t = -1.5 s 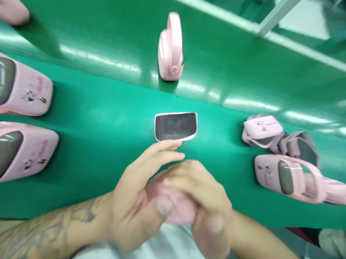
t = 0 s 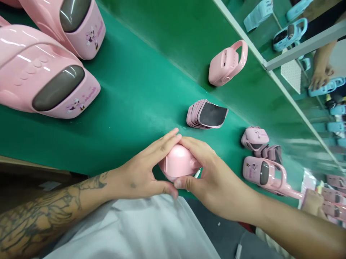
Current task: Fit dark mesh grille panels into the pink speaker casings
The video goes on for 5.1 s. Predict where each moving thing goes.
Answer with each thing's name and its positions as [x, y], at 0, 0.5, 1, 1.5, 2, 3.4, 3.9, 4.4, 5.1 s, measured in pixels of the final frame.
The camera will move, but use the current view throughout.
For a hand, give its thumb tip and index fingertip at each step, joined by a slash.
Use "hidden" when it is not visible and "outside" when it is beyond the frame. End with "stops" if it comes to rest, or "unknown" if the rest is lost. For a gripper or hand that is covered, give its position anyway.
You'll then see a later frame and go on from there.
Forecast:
pink speaker with handle: [180, 163] [184, 175] [157, 148] [237, 152] [241, 162] stops
left hand: [177, 193]/[182, 134] [181, 177]/[180, 133] [164, 165]/[159, 133] [194, 135]/[194, 112] [214, 101]/[207, 81] [209, 101]/[207, 87] unknown
right hand: [172, 177]/[168, 145] [178, 175]/[166, 141] [179, 174]/[191, 137] [267, 157]/[263, 153] [273, 137]/[269, 131] unknown

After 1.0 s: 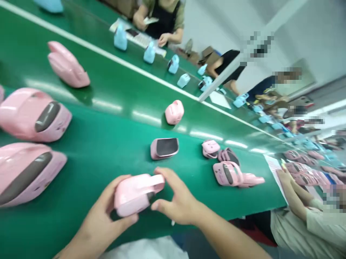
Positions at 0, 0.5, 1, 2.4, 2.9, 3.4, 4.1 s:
pink speaker with handle: [136, 194] [206, 168] [215, 175] stops
pink speaker with handle: [68, 66] [68, 66] [68, 66] [68, 66] [68, 66] [68, 66] [111, 86]
left hand: [141, 210]/[133, 180] [158, 172]/[155, 153] [163, 144]/[159, 129] [163, 142]/[161, 132] unknown
right hand: [150, 211]/[155, 175] [217, 165]/[216, 163] [214, 150]/[212, 146] unknown

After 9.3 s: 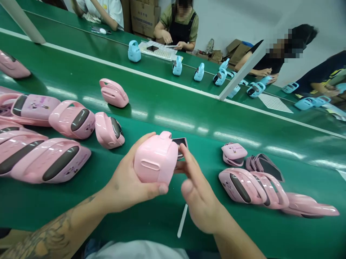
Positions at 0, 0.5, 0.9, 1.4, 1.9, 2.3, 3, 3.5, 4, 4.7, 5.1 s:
pink speaker with handle: [156, 160] [150, 202] [152, 204] [155, 207] [154, 206] [155, 203] [151, 206] [150, 209] [155, 203] [169, 196] [164, 199]
pink-edged dark mesh grille panel: [176, 164] [162, 209] [163, 210] [165, 214] [163, 212] [164, 207] [158, 219] [156, 223] [161, 212] [164, 213] [160, 219]
left hand: [171, 184]/[156, 134] [158, 219]/[165, 173] [164, 218]/[165, 178] [169, 218]/[168, 189] [168, 212]/[167, 191] [166, 205]/[169, 191] [165, 216]/[159, 179] [162, 214]/[158, 182] [165, 195]/[165, 184] [156, 226]/[160, 173] [155, 215]/[160, 179]
right hand: [169, 206]/[181, 150] [149, 240]/[163, 180] [151, 239]/[163, 184] [155, 240]/[164, 188] [151, 241]/[162, 184] [149, 242]/[164, 179] [151, 235]/[161, 195] [148, 239]/[158, 195] [147, 234]/[162, 184] [187, 206]/[174, 182] [176, 216]/[174, 187]

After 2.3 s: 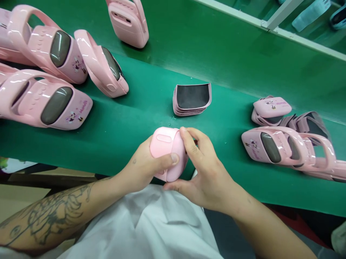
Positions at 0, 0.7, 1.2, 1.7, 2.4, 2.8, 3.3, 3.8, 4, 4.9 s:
pink speaker with handle: [168, 153] [164, 156] [163, 158] [167, 153] [184, 147] [178, 150] [181, 152] [180, 153] [181, 153] [171, 144]
pink-edged dark mesh grille panel: [178, 158] [172, 168] [170, 172] [175, 162] [178, 163] [174, 168] [176, 169] [175, 169] [176, 169] [168, 162]
left hand: [182, 156]/[183, 143] [181, 167]/[171, 130] [177, 164]/[169, 134] [180, 146]/[179, 136] [171, 176]/[173, 122] [169, 165]/[172, 130] [170, 167]/[172, 130] [171, 166]/[173, 130] [171, 165]/[174, 131] [152, 152]/[162, 134]
right hand: [163, 185]/[179, 127] [165, 180]/[177, 144] [162, 182]/[172, 144] [160, 179]/[177, 133] [208, 159]/[189, 134] [191, 167]/[188, 140] [191, 168]/[193, 138] [187, 172]/[193, 141] [188, 171]/[195, 141] [179, 168]/[184, 134]

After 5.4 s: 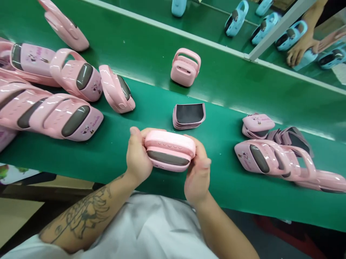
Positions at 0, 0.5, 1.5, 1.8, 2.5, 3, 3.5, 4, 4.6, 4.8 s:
pink speaker with handle: [169, 150] [172, 131] [189, 146] [169, 160] [167, 167] [171, 164] [244, 119] [259, 84] [299, 76] [299, 76]
pink-edged dark mesh grille panel: [168, 166] [173, 150] [201, 153] [177, 172] hidden hidden [232, 126] [251, 89] [284, 82] [284, 82]
right hand: [201, 158]/[183, 136] [235, 128]/[193, 125] [209, 142]/[181, 129] [188, 171]/[205, 135] [162, 181]/[151, 157] [164, 178]/[164, 144] [259, 87]/[251, 96] [253, 69]/[259, 66] [193, 23]/[200, 56] [207, 62]/[201, 67]

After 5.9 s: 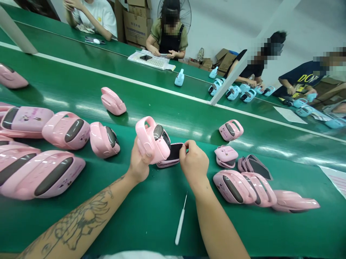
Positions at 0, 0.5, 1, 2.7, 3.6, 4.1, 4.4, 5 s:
pink speaker with handle: [153, 141] [128, 134] [117, 172] [81, 186] stops
pink speaker with handle: [114, 101] [114, 101] [114, 101] hidden [166, 183] [157, 211] [158, 213] [158, 215]
pink-edged dark mesh grille panel: [172, 152] [162, 163] [190, 173] [206, 161] [183, 197] [167, 222] stops
left hand: [149, 149]/[151, 129] [105, 134]/[128, 114] [124, 188]/[103, 153] unknown
right hand: [185, 146]/[182, 148] [175, 156]/[171, 156] [209, 160]/[182, 154] [226, 157]/[202, 145] [187, 183]/[168, 170] outside/[169, 197] outside/[168, 194] [155, 257]/[165, 195]

